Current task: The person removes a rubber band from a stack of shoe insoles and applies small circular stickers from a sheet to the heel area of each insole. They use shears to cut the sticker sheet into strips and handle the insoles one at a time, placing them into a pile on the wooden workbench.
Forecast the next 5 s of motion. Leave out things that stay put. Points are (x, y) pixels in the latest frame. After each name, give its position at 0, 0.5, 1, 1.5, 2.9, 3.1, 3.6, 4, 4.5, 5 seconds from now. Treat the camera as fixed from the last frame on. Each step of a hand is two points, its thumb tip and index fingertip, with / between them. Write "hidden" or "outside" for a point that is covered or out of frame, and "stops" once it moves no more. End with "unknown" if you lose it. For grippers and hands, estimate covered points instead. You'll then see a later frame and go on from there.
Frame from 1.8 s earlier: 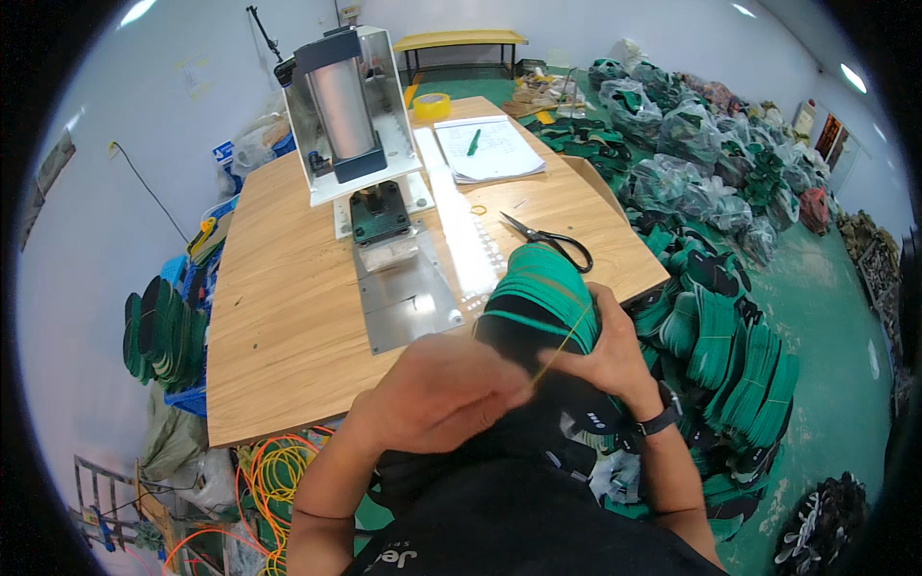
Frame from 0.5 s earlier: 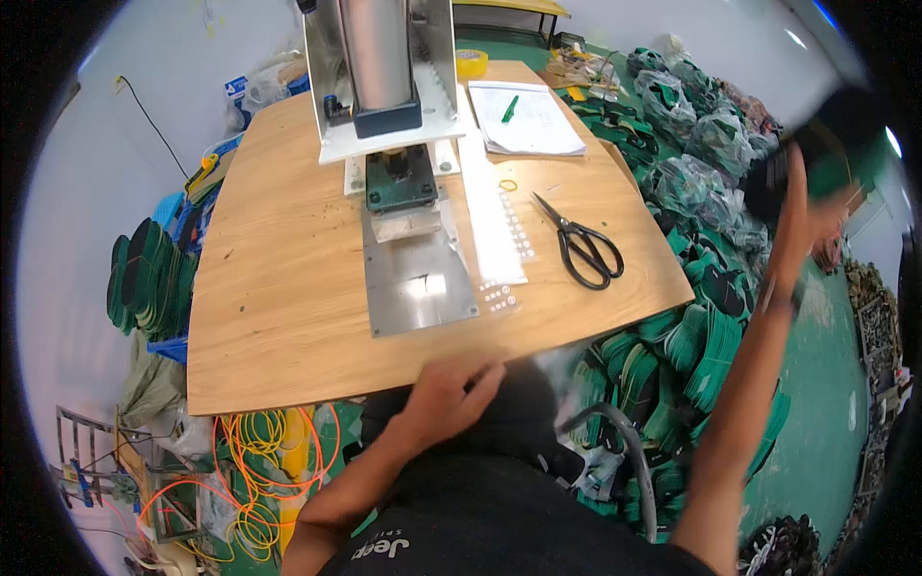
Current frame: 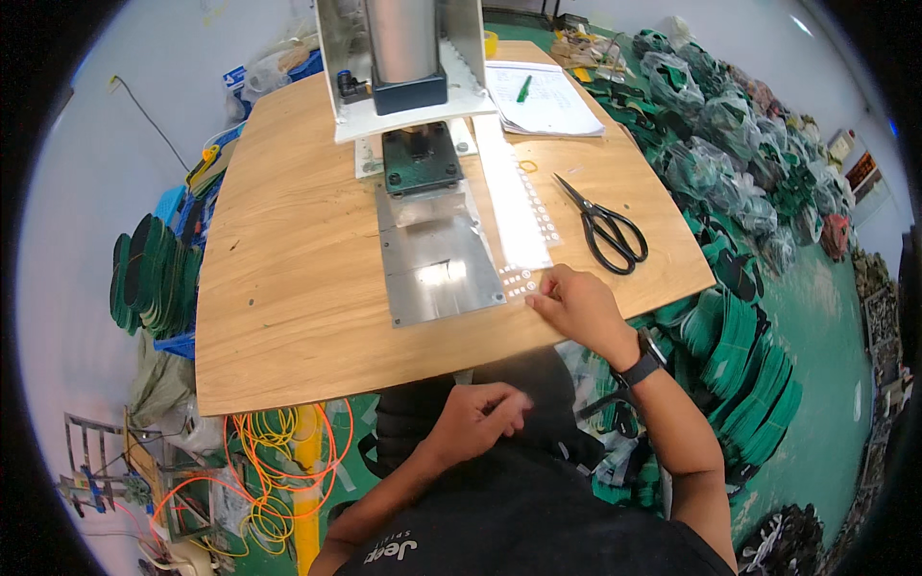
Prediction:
clear strip of round stickers: (519, 282) (516, 281) (507, 372) (501, 379) (546, 410) (547, 383) (549, 312) (578, 266) (561, 269) (561, 269)
black shears: (602, 225) (602, 225) (602, 225) (593, 229) (640, 395) (644, 281) (612, 224) stops
banded stack of green and tan insoles: hidden hidden hidden hidden hidden hidden hidden (120, 278) (140, 250) (130, 263)
left hand: (518, 398)/(527, 402) (507, 366)/(528, 371) (505, 379)/(516, 373) (494, 380)/(508, 382) (543, 410)/(544, 409) (560, 362)/(560, 353) (532, 316)/(542, 300) (159, 277)/(164, 268) (151, 273)/(127, 256) (139, 269)/(112, 255)
right hand: (533, 301)/(552, 298) (528, 302)/(535, 295) (618, 285)/(632, 257) (613, 255)/(620, 245) (630, 433)/(654, 420) (643, 314)/(665, 299) (550, 327)/(548, 328) (596, 272)/(604, 245) (610, 255)/(619, 233) (533, 314)/(554, 256)

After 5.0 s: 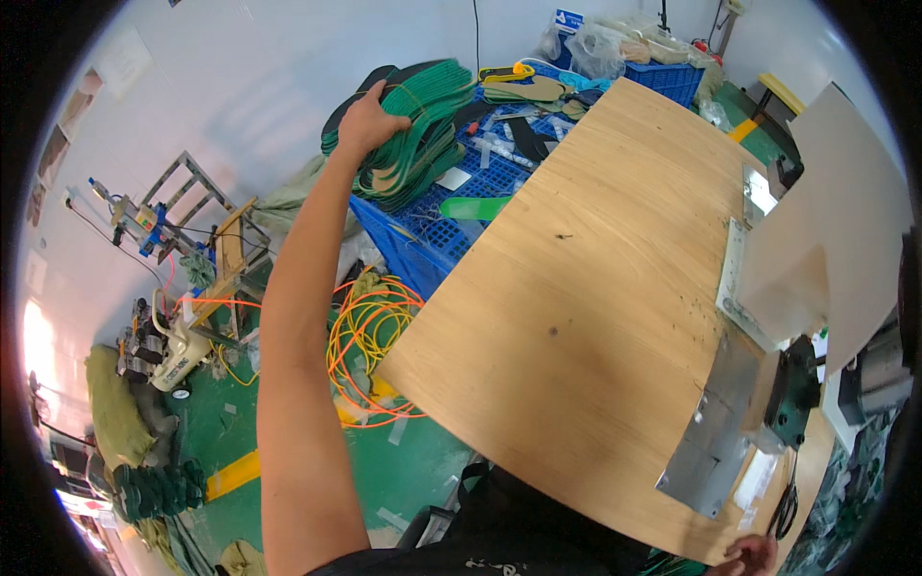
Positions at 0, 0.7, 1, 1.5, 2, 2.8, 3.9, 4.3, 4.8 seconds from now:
banded stack of green and tan insoles: (403, 109) (569, 340) (564, 341) (556, 341) (598, 245) (606, 224) stops
stack of green insoles with black tops: (415, 130) (612, 339) (605, 341) (613, 340) (635, 430) (661, 495) (650, 487) (651, 475) (649, 471)
left hand: (407, 123)/(380, 78) (554, 379)/(540, 312) (568, 388)/(555, 313) (550, 388)/(547, 301) (604, 250)/(610, 196) (600, 521)/(678, 495) (589, 490)/(624, 429) (587, 479)/(622, 416) (578, 472)/(612, 411)
right hand: (733, 562)/(769, 534) (585, 411)/(636, 369) (556, 408)/(623, 354) (596, 396)/(649, 340) (633, 499)/(671, 446) (643, 558)/(664, 488) (678, 522)/(726, 484) (666, 516)/(741, 464) (675, 520)/(726, 478)

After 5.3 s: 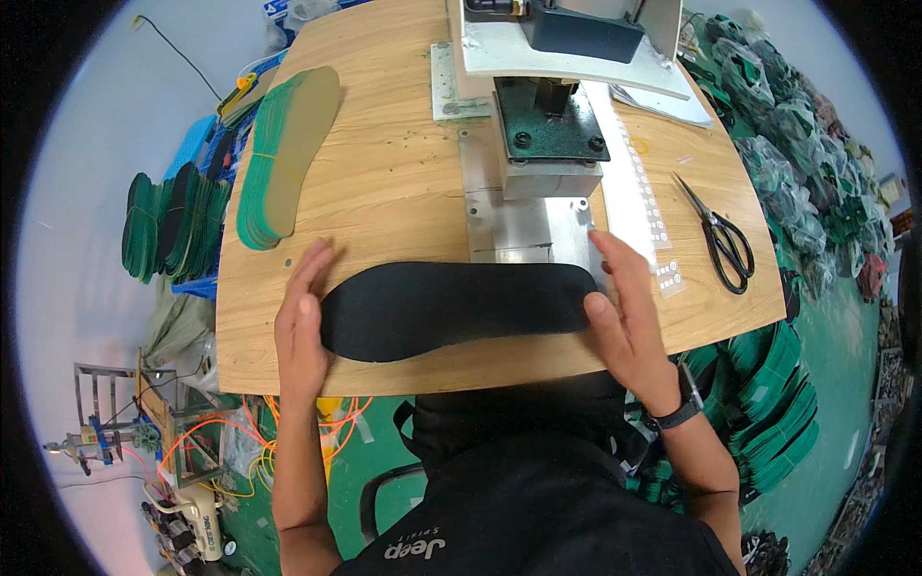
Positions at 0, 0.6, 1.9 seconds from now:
stack of green insoles with black tops: (461, 305) (455, 306) (444, 226)
left hand: (323, 291)/(339, 255) (373, 367)/(351, 267) (354, 298)/(306, 215)
right hand: (571, 306)/(588, 243) (564, 346)/(581, 260) (614, 249)/(635, 201)

